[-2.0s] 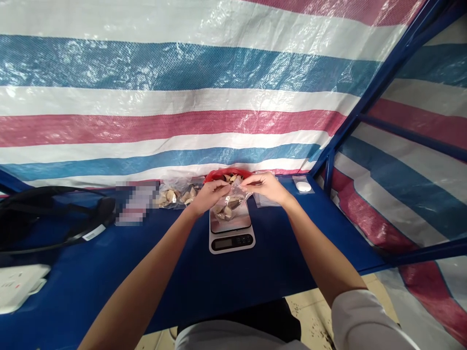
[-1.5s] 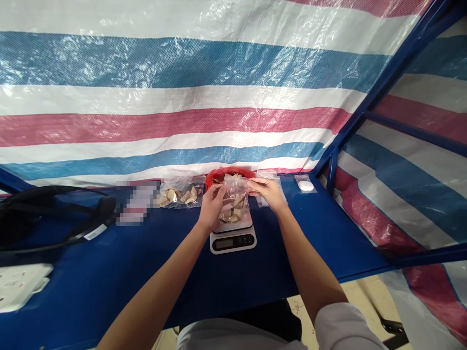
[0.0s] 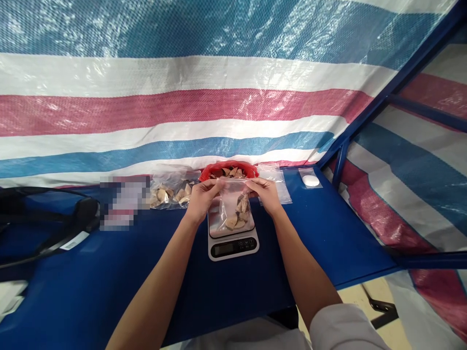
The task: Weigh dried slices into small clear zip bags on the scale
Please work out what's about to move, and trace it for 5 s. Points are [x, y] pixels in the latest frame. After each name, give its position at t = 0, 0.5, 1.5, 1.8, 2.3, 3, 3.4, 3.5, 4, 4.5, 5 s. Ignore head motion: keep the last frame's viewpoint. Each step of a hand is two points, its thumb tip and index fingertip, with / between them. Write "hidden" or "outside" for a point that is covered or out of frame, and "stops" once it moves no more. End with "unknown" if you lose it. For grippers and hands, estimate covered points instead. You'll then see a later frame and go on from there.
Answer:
clear zip bag filled with dried slices: [233, 205] [234, 210] [232, 213] [231, 212] [232, 214] [234, 216] [233, 212] [234, 213] [233, 216] stops
left hand: [226, 182]/[227, 187] [224, 188]/[224, 191] [219, 192]/[219, 195] [219, 192]/[218, 194] [223, 193]/[222, 195] [228, 196]/[226, 194] [231, 190]/[228, 190] [230, 191]/[227, 190] [230, 194]/[227, 195] [231, 197]/[227, 196] [231, 198]/[229, 196]
right hand: [246, 182]/[244, 185] [246, 185]/[244, 186] [243, 188]/[243, 189] [242, 187]/[241, 189] [240, 190]/[241, 191] [238, 192]/[237, 193] [243, 189]/[242, 190] [243, 189]/[241, 191] [241, 191]/[239, 193] [237, 194]/[236, 198] [238, 195]/[236, 199]

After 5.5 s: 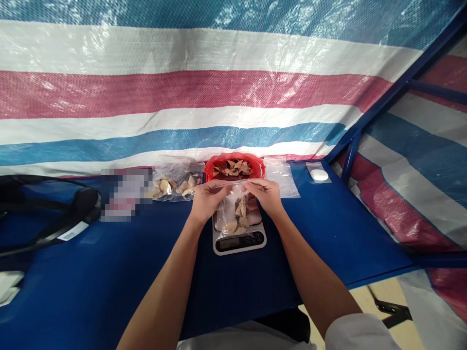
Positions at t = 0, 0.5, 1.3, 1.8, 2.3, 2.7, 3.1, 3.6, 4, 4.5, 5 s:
clear zip bag filled with dried slices: [235, 209] [236, 210] [239, 212] [238, 207] [237, 207] [238, 204] [230, 198] [199, 182] [188, 176] [185, 180] [189, 175]
left hand: [235, 187]/[231, 187] [233, 186]/[231, 186] [234, 186]/[232, 191] [230, 182]/[229, 188] [231, 183]/[230, 187] [228, 180]/[229, 183] [216, 172]/[221, 174] [174, 183]/[177, 175] [171, 187]/[175, 176] [169, 187]/[171, 175] [171, 186]/[175, 175]
right hand: [245, 184]/[242, 187] [243, 185]/[243, 187] [241, 186]/[240, 186] [251, 180]/[249, 180] [244, 183]/[243, 185] [249, 179]/[246, 181] [237, 187]/[240, 181] [204, 169]/[207, 170] [191, 161]/[193, 162] [198, 165]/[192, 157] [184, 197]/[179, 183]

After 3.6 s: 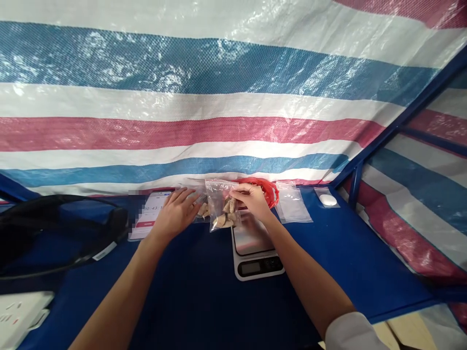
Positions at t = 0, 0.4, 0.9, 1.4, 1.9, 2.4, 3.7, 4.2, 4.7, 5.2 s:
clear zip bag filled with dried slices: [222, 204] [209, 198] stops
left hand: [200, 204]/[201, 196] [196, 208]/[198, 197] [194, 207]/[194, 196] [196, 207]/[198, 195] [197, 205]/[198, 195] [224, 226]/[227, 216] [224, 235]/[223, 219] [224, 235]/[223, 219] stops
right hand: [230, 193]/[230, 193] [215, 184]/[216, 185] [221, 188]/[216, 180] [205, 217]/[201, 203] [207, 215]/[203, 204] [273, 218]/[266, 207] [282, 228]/[277, 215] [285, 208]/[282, 201] [288, 208]/[284, 206] [298, 206]/[293, 202]

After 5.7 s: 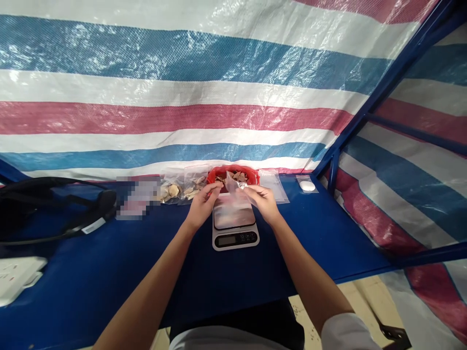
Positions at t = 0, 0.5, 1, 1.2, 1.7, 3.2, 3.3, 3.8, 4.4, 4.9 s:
empty clear zip bag: [233, 193] [229, 203] [217, 196] [217, 199] [218, 198] [218, 200] [219, 200] [217, 199] [218, 196] [220, 197]
left hand: [221, 189]/[223, 186] [220, 191]/[220, 193] [214, 182]/[214, 183] [219, 185]/[220, 185] [218, 178]/[218, 180] [229, 185]/[225, 195] [229, 185]/[225, 196] [223, 187]/[218, 196] [226, 185]/[222, 195] [217, 186]/[212, 193]
right hand: [243, 189]/[239, 188] [239, 191]/[236, 193] [230, 181]/[225, 177] [223, 180]/[218, 175] [230, 179]/[229, 183] [226, 187]/[228, 193] [226, 187]/[228, 193] [232, 188]/[234, 193] [226, 190]/[224, 190] [234, 187]/[234, 190]

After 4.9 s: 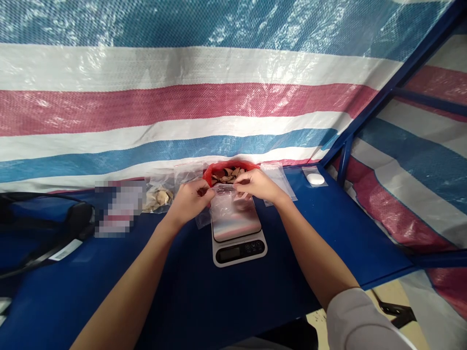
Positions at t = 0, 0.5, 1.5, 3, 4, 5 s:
empty clear zip bag: [218, 204] [226, 198] [223, 200] [216, 195] [210, 185] [213, 188]
left hand: [214, 190]/[209, 199] [241, 206]/[222, 171] [235, 202]/[223, 176] [229, 193]/[219, 174] [222, 181]/[216, 165] [226, 185]/[219, 169]
right hand: [233, 190]/[234, 192] [232, 187]/[230, 189] [226, 193]/[223, 191] [237, 178]/[234, 177] [238, 176]/[236, 172] [238, 172]/[230, 172]

